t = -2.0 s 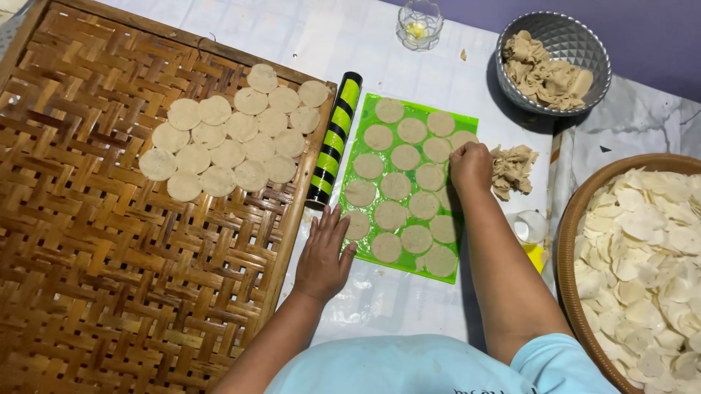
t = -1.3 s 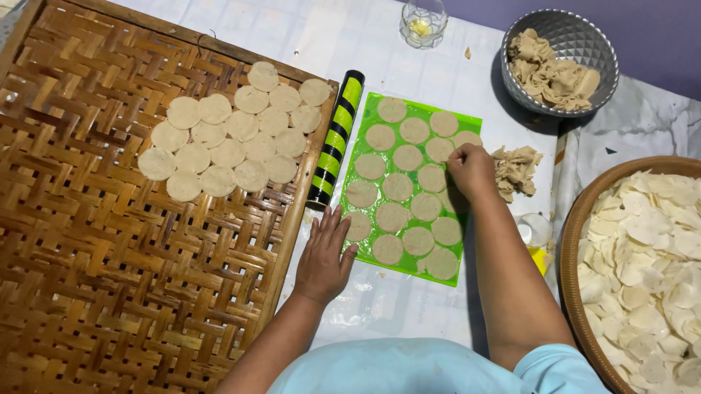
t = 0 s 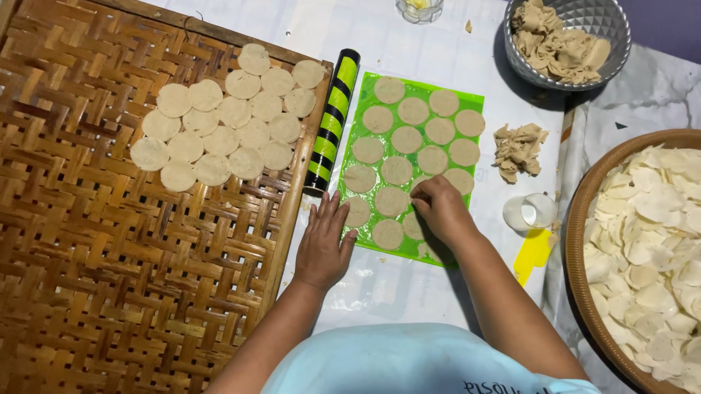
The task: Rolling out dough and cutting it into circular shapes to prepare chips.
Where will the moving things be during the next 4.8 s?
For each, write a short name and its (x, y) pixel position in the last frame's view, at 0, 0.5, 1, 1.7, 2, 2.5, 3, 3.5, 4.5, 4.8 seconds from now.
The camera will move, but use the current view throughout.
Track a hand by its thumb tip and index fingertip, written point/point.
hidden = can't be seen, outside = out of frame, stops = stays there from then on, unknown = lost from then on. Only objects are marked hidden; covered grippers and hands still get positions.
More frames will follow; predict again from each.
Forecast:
yellow plastic spatula: (533, 252) (533, 252) (533, 252) (533, 252) (533, 252) (533, 252) (533, 252) (523, 265) (479, 301) (500, 293)
left hand: (357, 231)/(348, 204) (357, 231)/(349, 205) (356, 232)/(347, 205) (357, 232)/(349, 206) (356, 233)/(348, 206) (358, 232)/(349, 205) (357, 230)/(349, 205) (355, 233)/(348, 207) (437, 257)/(441, 252) (449, 297)/(457, 295)
right hand: (416, 199)/(418, 194) (443, 225)/(438, 220) (422, 250)/(421, 244) (445, 179)/(449, 179) (497, 149)/(502, 140) (507, 135)/(513, 137) (467, 289)/(466, 281) (514, 301)/(525, 282) (481, 334)/(477, 309) (503, 325)/(498, 296)

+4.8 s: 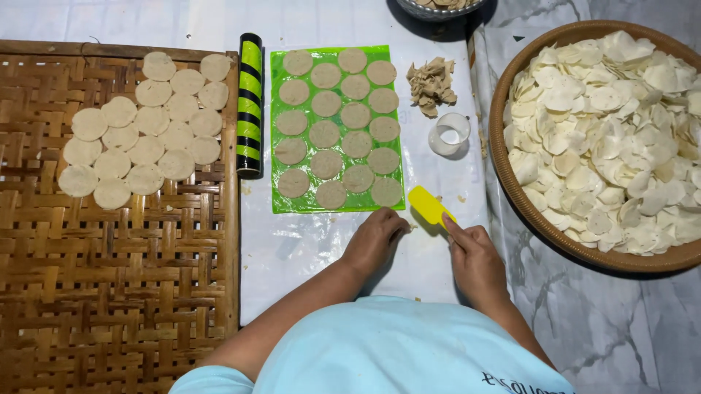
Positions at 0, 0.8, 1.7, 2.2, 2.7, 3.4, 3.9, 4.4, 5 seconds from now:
yellow plastic spatula: (429, 207) (410, 202) (365, 220) (355, 224) (356, 222) (394, 199) (393, 177) (347, 200) (337, 208)
round dough disc: (386, 192) (385, 192) (340, 215) (210, 200) (197, 185) (185, 185) stops
round dough disc: (383, 161) (383, 161) (383, 161) (383, 161) (383, 161) (383, 161) (377, 165) (331, 194) (208, 197)
left hand: (399, 232)/(406, 228) (363, 223)/(368, 215) (330, 212)/(326, 209) (206, 194)/(206, 188) (190, 178)/(193, 177) (159, 178)/(155, 166) (236, 186)/(245, 171) (308, 188)/(321, 193) (196, 198)/(195, 192)
right hand: (453, 243)/(442, 219) (438, 231)/(421, 213) (404, 244)/(380, 229) (399, 253)/(374, 231) (396, 253)/(377, 232) (418, 233)/(406, 211) (414, 208)/(406, 186) (384, 225)/(362, 210) (379, 236)/(358, 216)

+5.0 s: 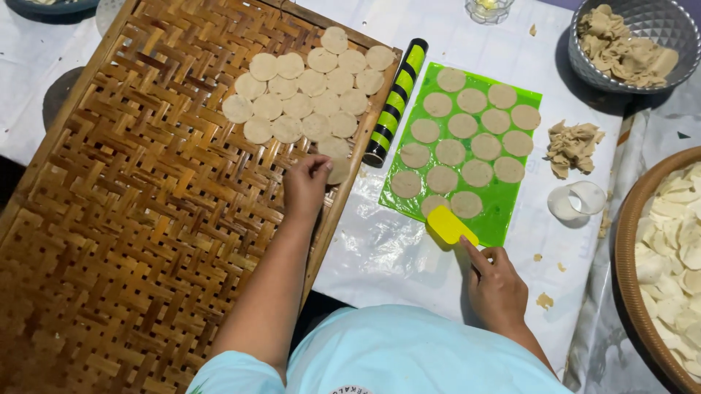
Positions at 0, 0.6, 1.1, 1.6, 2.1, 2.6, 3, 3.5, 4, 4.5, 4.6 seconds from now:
yellow plastic spatula: (450, 227) (480, 222) (518, 204) (526, 192) (434, 226) (442, 222) (461, 226) (522, 192) (526, 172) (414, 223) (410, 221)
round dough disc: (335, 170) (303, 150) stops
round dough disc: (508, 170) (508, 170) (508, 170) (512, 171) (407, 214) (297, 176) (268, 158) stops
round dough disc: (517, 143) (517, 143) (517, 143) (517, 143) (517, 143) (517, 143) (517, 143) (517, 143) (519, 152) (388, 214) (385, 211)
left hand: (328, 168)/(328, 162) (293, 142)/(294, 138) (283, 144)/(277, 132) (358, 163)/(361, 150) (400, 205)/(397, 199) (285, 172)/(287, 169) (260, 154)/(262, 153) (253, 156)/(243, 143) (252, 158)/(245, 144) (383, 202)/(381, 196) (381, 201)/(380, 197)
right hand: (476, 269)/(463, 242) (498, 270)/(490, 241) (527, 237)/(523, 215) (528, 231)/(529, 204) (456, 255)/(438, 234) (467, 264)/(454, 235) (486, 270)/(474, 244) (531, 224)/(525, 204) (526, 206)/(527, 183) (437, 250)/(418, 230) (433, 250)/(413, 229)

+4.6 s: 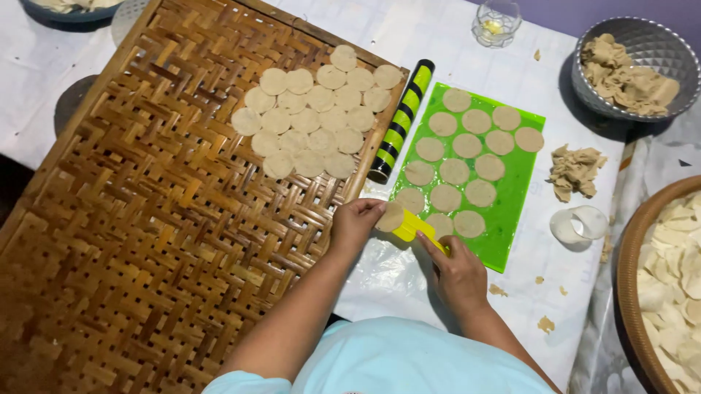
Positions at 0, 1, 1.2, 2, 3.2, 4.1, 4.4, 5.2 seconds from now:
yellow plastic spatula: (413, 228) (484, 202) (525, 182) (519, 148) (430, 205) (514, 187) (496, 177) (429, 187)
round dough disc: (389, 217) (247, 155) stops
round dough disc: (529, 139) (529, 139) (529, 139) (516, 127) (256, 142) (234, 135) stops
round dough disc: (490, 166) (490, 166) (490, 166) (490, 166) (490, 166) (490, 166) (485, 157) (348, 128)
left hand: (384, 208)/(384, 204) (239, 151)/(234, 145) (239, 155)/(222, 143) (315, 165)/(315, 150) (242, 137)/(245, 133) (265, 137)/(258, 123) (360, 157)/(358, 143) (339, 128)/(343, 122)
right hand: (435, 257)/(415, 235) (500, 246)/(493, 219) (530, 221)/(529, 196) (516, 188)/(521, 158) (456, 247)/(441, 220) (529, 224)/(517, 200) (510, 217)/(500, 187) (458, 234)/(441, 202)

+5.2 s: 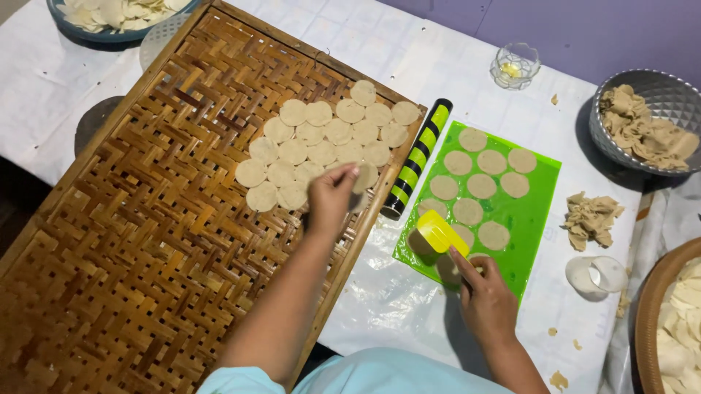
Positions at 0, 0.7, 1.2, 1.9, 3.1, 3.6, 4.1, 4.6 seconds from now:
yellow plastic spatula: (440, 234) (464, 242) (513, 223) (516, 193) (468, 235) (500, 216) (527, 180) (466, 181)
round dough disc: (363, 176) (318, 81) (306, 82) stops
round dough disc: (515, 185) (515, 185) (515, 185) (501, 175) (293, 93) (281, 86) stops
round dough disc: (521, 160) (521, 160) (521, 160) (521, 160) (521, 160) (521, 160) (517, 156) (449, 155)
left hand: (353, 172)/(357, 166) (313, 77)/(314, 77) (300, 80)/(285, 59) (409, 164)/(404, 145) (285, 85)/(287, 85) (269, 84)/(269, 72) (296, 79)/(283, 66) (409, 156)/(411, 161)
right hand: (468, 285)/(452, 251) (487, 291)/(474, 260) (525, 273)/(520, 242) (522, 236)/(518, 205) (490, 284)/(479, 255) (514, 262)/(508, 233) (532, 213)/(525, 193) (479, 220)/(470, 192)

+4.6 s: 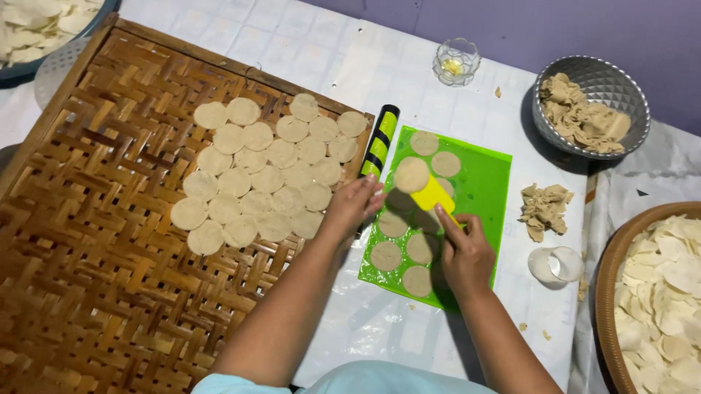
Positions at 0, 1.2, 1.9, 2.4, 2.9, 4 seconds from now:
yellow plastic spatula: (432, 196) (432, 232) (473, 189) (444, 184) (375, 218) (459, 220)
round dough disc: (412, 174) (203, 134) (190, 136) stops
round dough disc: (446, 164) (446, 164) (446, 164) (423, 170) (345, 205) (182, 154)
left hand: (370, 177)/(373, 179) (196, 130)/(197, 127) (245, 146)/(219, 124) (359, 189)/(355, 175) (337, 196)/(336, 192) (165, 151)/(158, 144)
right hand: (449, 235)/(437, 208) (459, 278)/(443, 250) (494, 221)/(477, 205) (463, 224)/(446, 198) (401, 255)/(380, 229) (480, 265)/(469, 238)

